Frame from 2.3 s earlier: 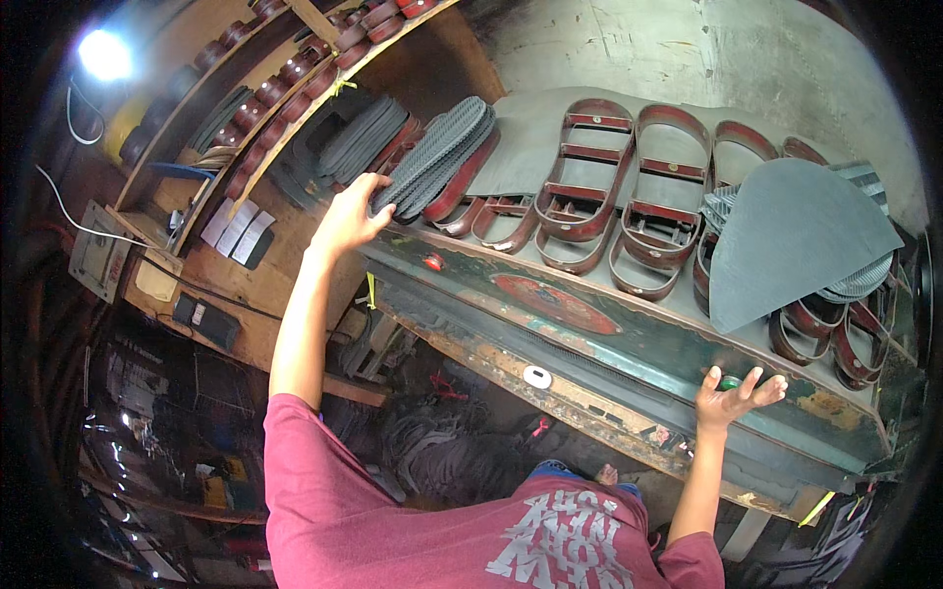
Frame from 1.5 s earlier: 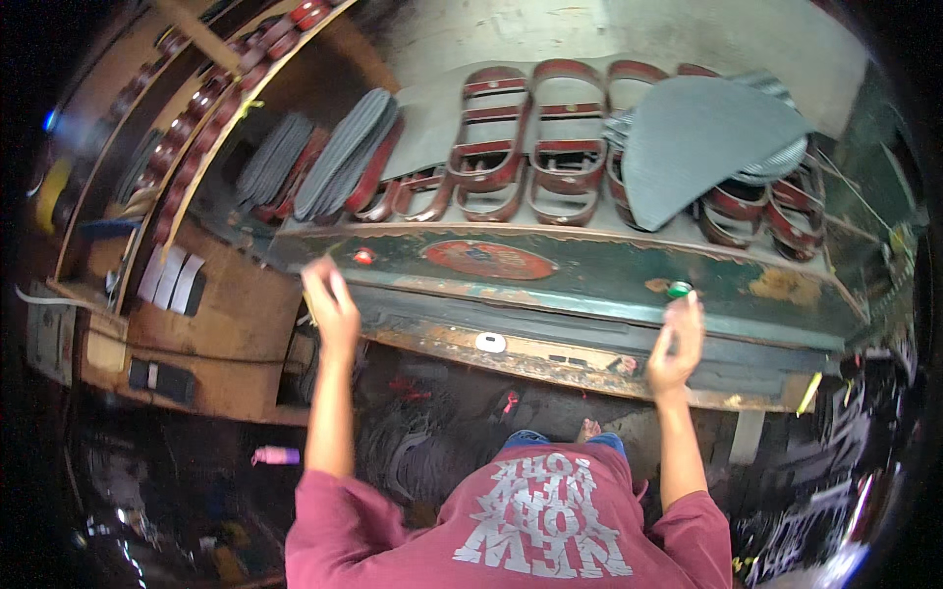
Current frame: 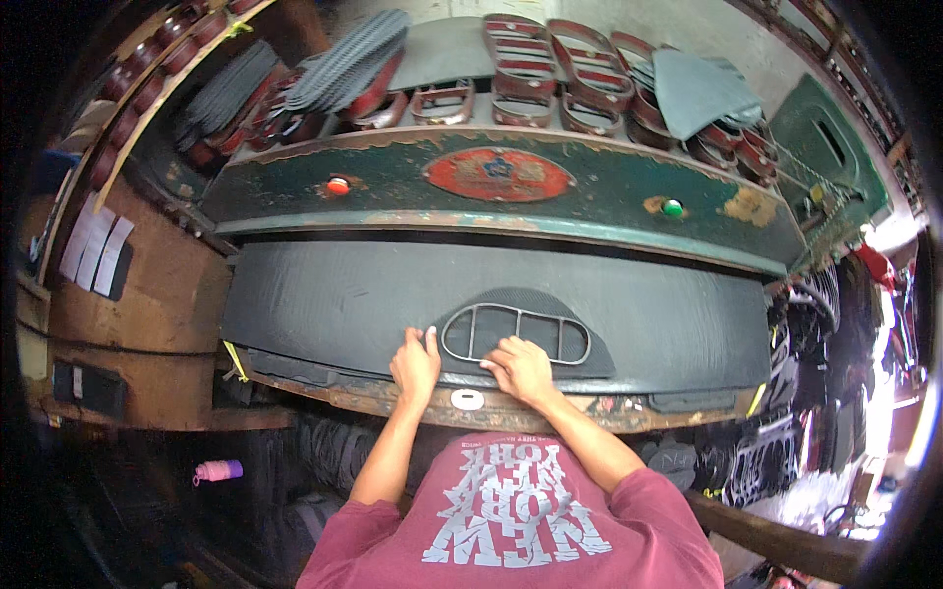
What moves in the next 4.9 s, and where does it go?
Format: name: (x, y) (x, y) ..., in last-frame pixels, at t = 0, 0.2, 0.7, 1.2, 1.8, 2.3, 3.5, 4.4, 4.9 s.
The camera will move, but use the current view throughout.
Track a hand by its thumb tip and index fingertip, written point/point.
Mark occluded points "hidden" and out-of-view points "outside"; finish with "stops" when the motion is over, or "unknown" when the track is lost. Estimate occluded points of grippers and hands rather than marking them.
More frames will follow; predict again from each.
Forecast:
sole-shaped metal cutting die: (516, 334) (528, 337) (565, 317) (579, 323) (624, 334) (602, 360) (671, 332) (674, 313) (669, 312)
dark rubber sheet offcut: (523, 305) (476, 343) (271, 484) (322, 523) hidden hidden hidden hidden hidden
cut rubber soles: (516, 334) (522, 346) (560, 316) (561, 325) (587, 330) (559, 325) (363, 48) hidden hidden
left hand: (432, 331)/(416, 335) (435, 337)/(419, 343) (265, 501)/(270, 502) (286, 503)/(286, 507) (288, 414)/(290, 403) (547, 379)/(550, 346) (310, 49)/(306, 37) (645, 91)/(637, 57) (631, 74)/(629, 56)
right hand: (485, 368)/(494, 365) (549, 341)/(557, 347) (541, 320)/(549, 317) (606, 373)/(598, 365) (653, 339)/(634, 327) (600, 365)/(603, 374) (630, 342)/(642, 336) (629, 332)/(638, 326) (627, 329)/(633, 324)

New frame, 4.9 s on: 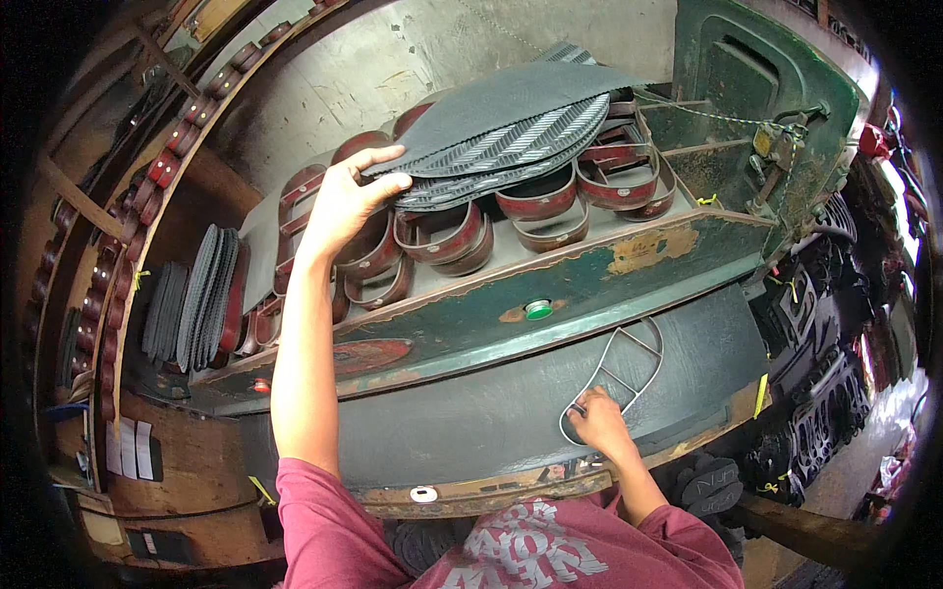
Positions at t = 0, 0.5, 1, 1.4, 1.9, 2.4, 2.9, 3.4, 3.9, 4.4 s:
sole-shaped metal cutting die: (616, 380) (615, 375) (615, 370) (614, 375) (599, 391) stops
half-round gray rubber sheets: (508, 118) (500, 116) (515, 101) (323, 278) (281, 543) (453, 473) (424, 480) (476, 447) (471, 457) (412, 461)
left hand: (404, 184)/(404, 152) (417, 189)/(406, 143) (411, 132)/(403, 119) (232, 345)/(206, 327) (262, 505)/(223, 478) (420, 546)/(410, 531) (264, 502)/(232, 472) (483, 535)/(495, 521) (470, 549)/(482, 525) (391, 480)/(389, 456)
right hand: (571, 414)/(579, 404) (574, 401)/(582, 394) (578, 392)/(583, 384) (577, 394)/(587, 383) (456, 500)/(458, 494) (496, 485)/(507, 474) (493, 485)/(496, 473) (553, 486)/(551, 476) (507, 518)/(502, 504) (490, 492)/(501, 476)

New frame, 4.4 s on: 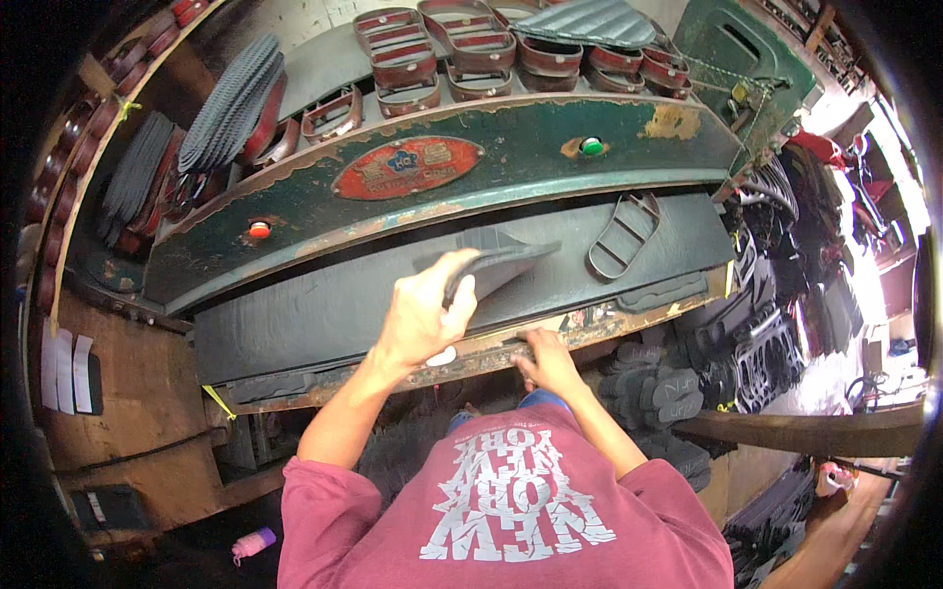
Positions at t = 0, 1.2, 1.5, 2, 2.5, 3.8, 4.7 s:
half-round gray rubber sheets: (489, 265) (379, 312) (368, 295) (330, 303) (384, 308) (380, 319) (460, 301)
left hand: (470, 285)/(470, 254) (278, 330)/(291, 342) (161, 365)/(174, 351) (183, 341)/(200, 328) (344, 348)/(309, 323) (314, 342)/(303, 346) (395, 338)/(380, 329)
right hand: (514, 355)/(521, 338) (495, 350)/(503, 340) (478, 342)/(485, 326) (475, 311)/(471, 336) (448, 335)/(469, 344) (427, 306)/(448, 285) (528, 296)/(534, 276)

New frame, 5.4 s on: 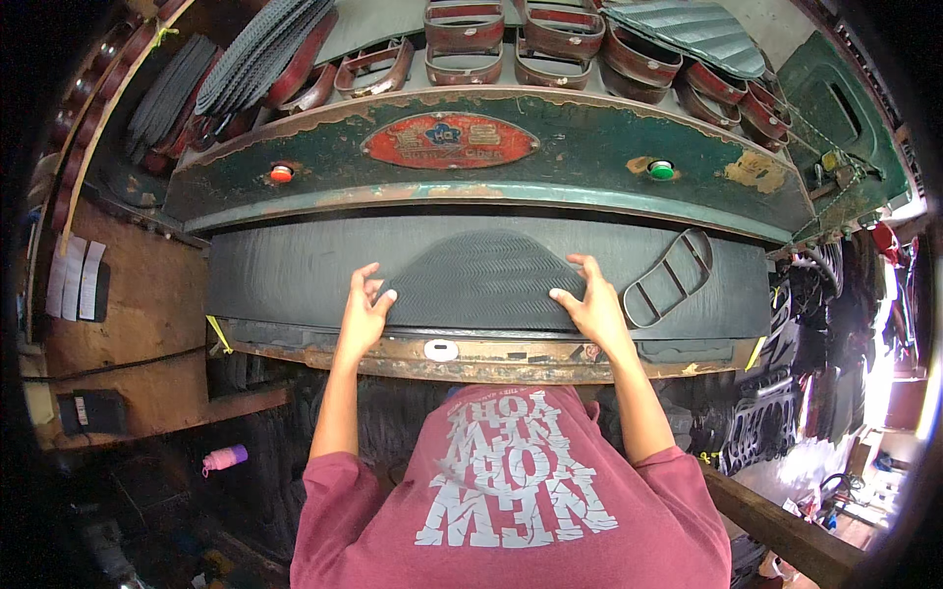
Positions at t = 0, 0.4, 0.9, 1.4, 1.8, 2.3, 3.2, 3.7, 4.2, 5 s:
sole-shaped metal cutting die: (669, 278) (669, 278) (669, 278) (677, 297) (523, 282) (481, 285) (485, 296) (485, 300) (485, 297) (497, 234)
half-round gray rubber sheets: (480, 284) (485, 284) (492, 286) (482, 264) stops
left hand: (392, 299)/(375, 269) (402, 323)/(395, 297) (401, 322)/(392, 295) (409, 319)/(402, 294) (412, 290)/(418, 278) (409, 293)/(403, 286) (413, 330)/(407, 292) (411, 332)/(410, 292) (415, 331)/(411, 288) (239, 197)/(211, 183)
right hand: (557, 300)/(575, 263) (567, 332)/(572, 297) (603, 292)/(632, 275) (655, 306)/(665, 298) (564, 326)/(567, 321) (509, 322)/(511, 300) (552, 333)/(565, 289) (556, 338)/(567, 296) (556, 336)/(568, 294) (674, 166)/(732, 146)

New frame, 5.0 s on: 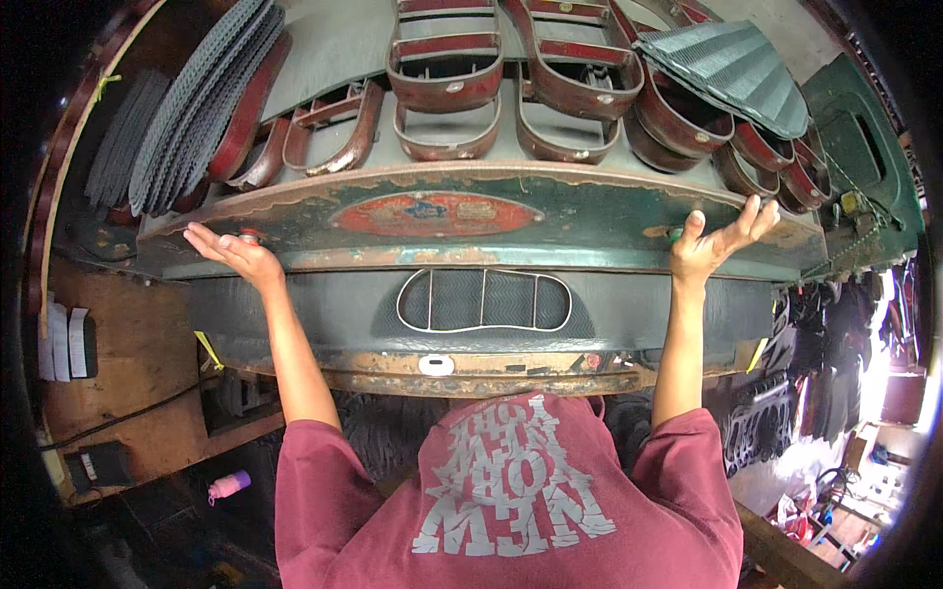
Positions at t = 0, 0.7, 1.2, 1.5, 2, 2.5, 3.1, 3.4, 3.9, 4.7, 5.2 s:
sole-shaped metal cutting die: (483, 300) (483, 300) (483, 300) (483, 300) (483, 300) (483, 300) (483, 300) (483, 300) (483, 300) (491, 321) (562, 330)
half-round gray rubber sheets: (483, 299) (483, 299) (483, 299) (483, 299) (483, 299) (483, 299) (483, 299) (483, 299) (483, 299) (494, 304) (391, 405)
cut ribbed rubber soles: hidden hidden hidden hidden hidden hidden hidden hidden hidden (491, 300) (525, 297)
left hand: (220, 241)/(190, 224) (198, 290)/(163, 285) (219, 350)/(212, 335) (297, 365)/(302, 362) (319, 324)/(323, 319) (335, 291)/(337, 288) (367, 270)/(365, 264) (383, 248)/(375, 238) (383, 271)/(376, 263) (388, 283)/(387, 295) (373, 393)/(381, 371)
right hand: (691, 210)/(759, 193) (702, 255)/(761, 226) (692, 245)/(753, 218) (668, 263)/(736, 237) (503, 372)/(523, 345) (508, 319)/(529, 291) (523, 301)/(546, 274) (534, 273)/(558, 247) (537, 298)/(558, 271) (460, 335)/(468, 328) (591, 297)/(601, 304)

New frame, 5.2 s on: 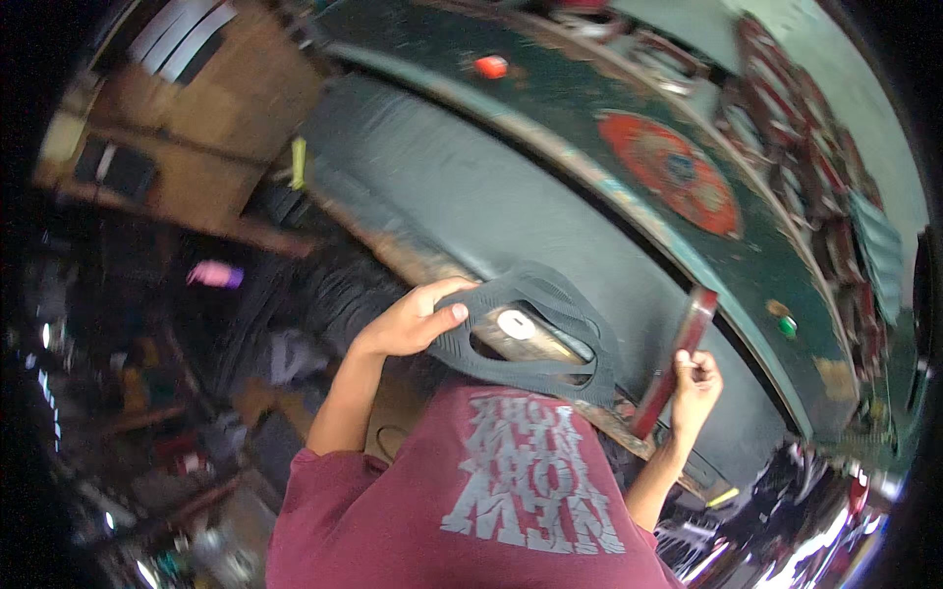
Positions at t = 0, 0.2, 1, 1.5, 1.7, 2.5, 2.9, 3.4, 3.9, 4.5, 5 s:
sole-shaped metal cutting die: (673, 362) (652, 356) (637, 350) (652, 380) (651, 407) (710, 478) (715, 434) (696, 409) (694, 409) (696, 408) (702, 410)
half-round gray rubber sheets: (528, 331) (372, 373) (307, 386) hidden hidden hidden hidden hidden hidden hidden hidden
cut ribbed rubber soles: (618, 318) (627, 325) (656, 348) (649, 381) (650, 394) (763, 270) (785, 88) (834, 132) stops
left hand: (464, 309)/(475, 294) (308, 368)/(339, 340) (317, 376)/(304, 370) (391, 309)/(399, 288) (545, 375)/(573, 357) (685, 162)/(691, 120) (732, 42)/(709, 49) (834, 226)/(854, 197) (836, 213)/(848, 193) (880, 207)/(885, 196) unknown
right hand: (679, 353)/(681, 364) (659, 332)/(660, 343) (645, 414)/(644, 403) (659, 411)/(654, 401) (660, 436)/(656, 413) (672, 482)/(672, 496) (681, 427)/(682, 429) (646, 404)/(656, 402) (646, 405)/(656, 403) (652, 401)/(662, 399) (662, 404)/(670, 400)

